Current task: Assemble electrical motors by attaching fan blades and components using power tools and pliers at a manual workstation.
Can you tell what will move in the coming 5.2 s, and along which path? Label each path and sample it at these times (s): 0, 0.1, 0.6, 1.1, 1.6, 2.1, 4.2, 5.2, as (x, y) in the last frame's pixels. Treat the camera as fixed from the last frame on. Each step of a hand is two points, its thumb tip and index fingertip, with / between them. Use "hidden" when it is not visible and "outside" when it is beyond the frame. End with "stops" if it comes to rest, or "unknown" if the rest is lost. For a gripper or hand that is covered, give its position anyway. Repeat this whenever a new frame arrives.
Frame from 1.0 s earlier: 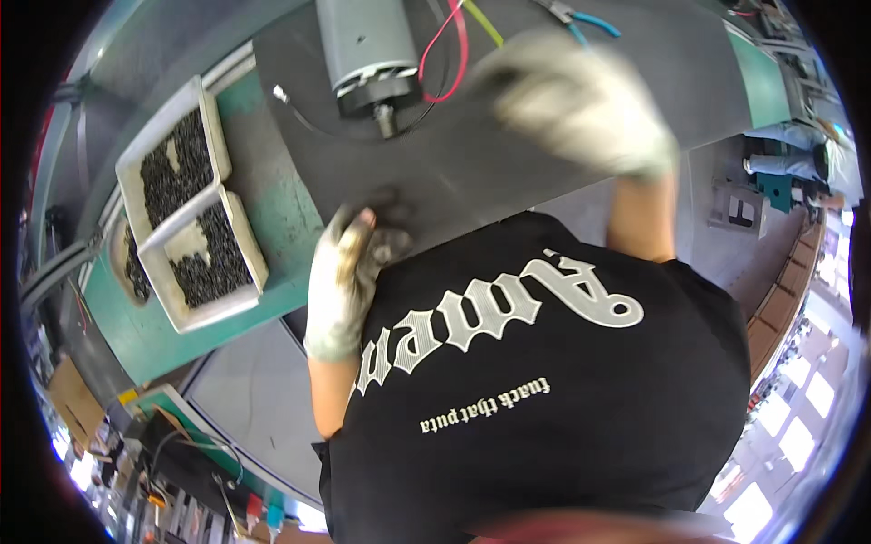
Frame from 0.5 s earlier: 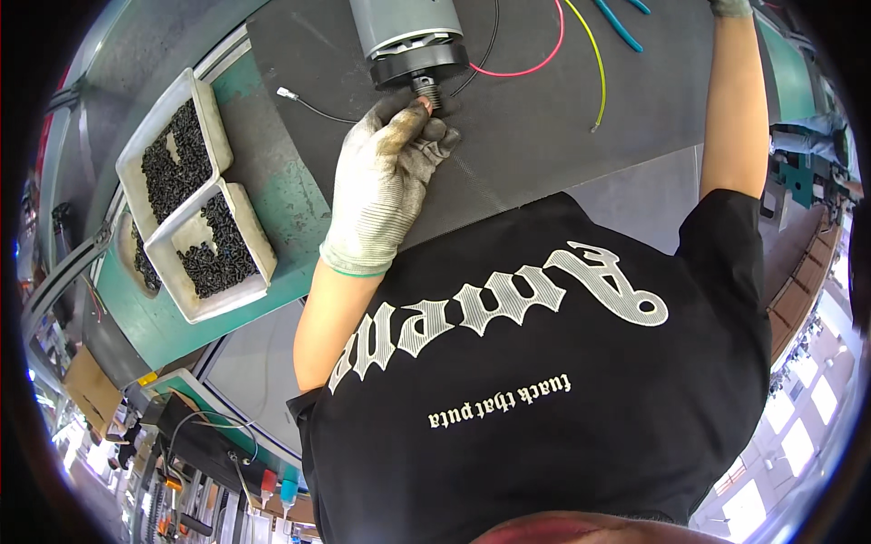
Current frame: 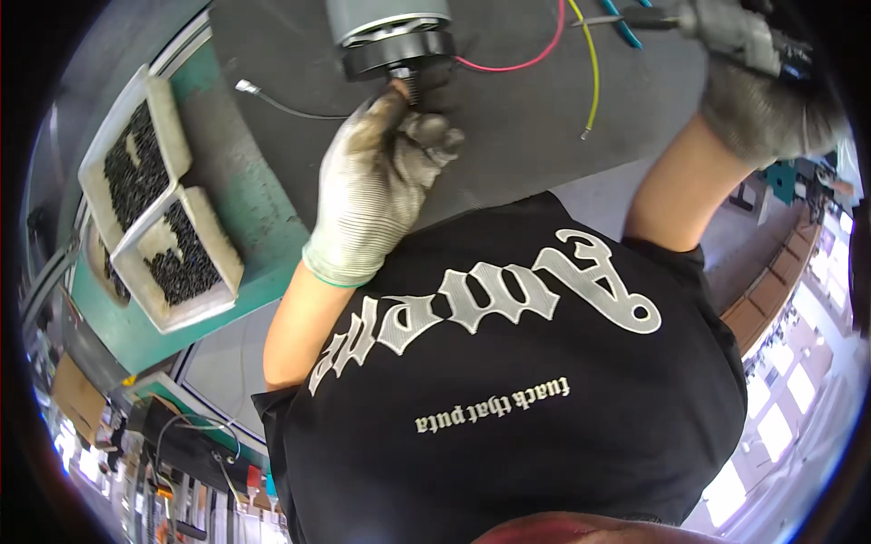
gray cylindrical electric motor with wires: (391, 20) (396, 22) (407, 20) (404, 29) (397, 11) outside (394, 60) (419, 34)
black and gray power screwdriver: hidden (708, 69) (647, 34) (632, 43) (508, 12) (709, 34) (661, 50) (593, 15)
left hand: (378, 96)/(407, 82) (380, 91)/(408, 77) (399, 83)/(440, 79) (405, 85)/(436, 88) (407, 77)/(438, 81) (440, 89)/(403, 96) (373, 98)/(416, 83) (421, 82)/(458, 97)

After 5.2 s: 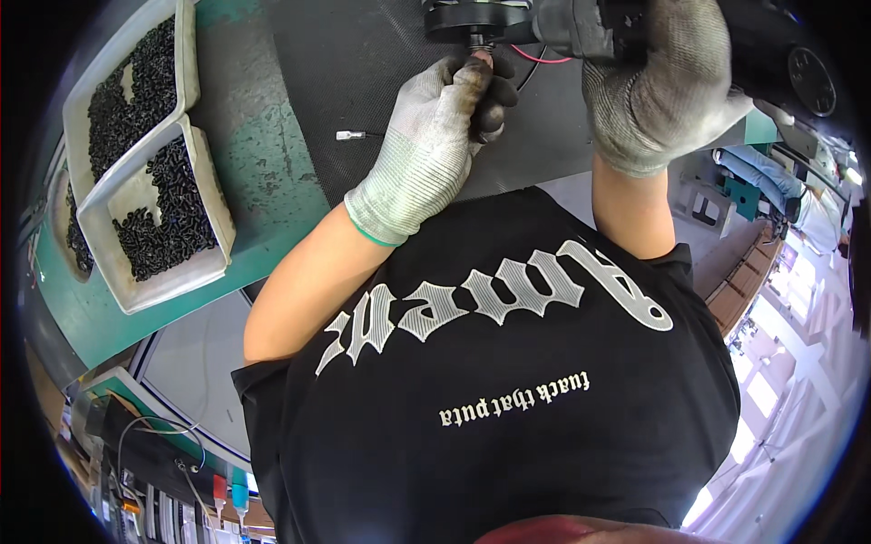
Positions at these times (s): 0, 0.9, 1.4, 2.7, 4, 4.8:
gray cylindrical electric motor with wires: (478, 12) outside stops
blue-handled pliers: (627, 4) (627, 4) (627, 4) (696, 36) (687, 9) (639, 9)
left hand: (480, 54)/(503, 77) (374, 147)/(357, 142) (62, 236)/(60, 235) (51, 247)/(49, 237) outside outside
right hand: (773, 100)/outside (676, 20)/(707, 17) (655, 25)/(661, 12) (672, 50)/(664, 37) (669, 37)/outside (642, 47)/outside

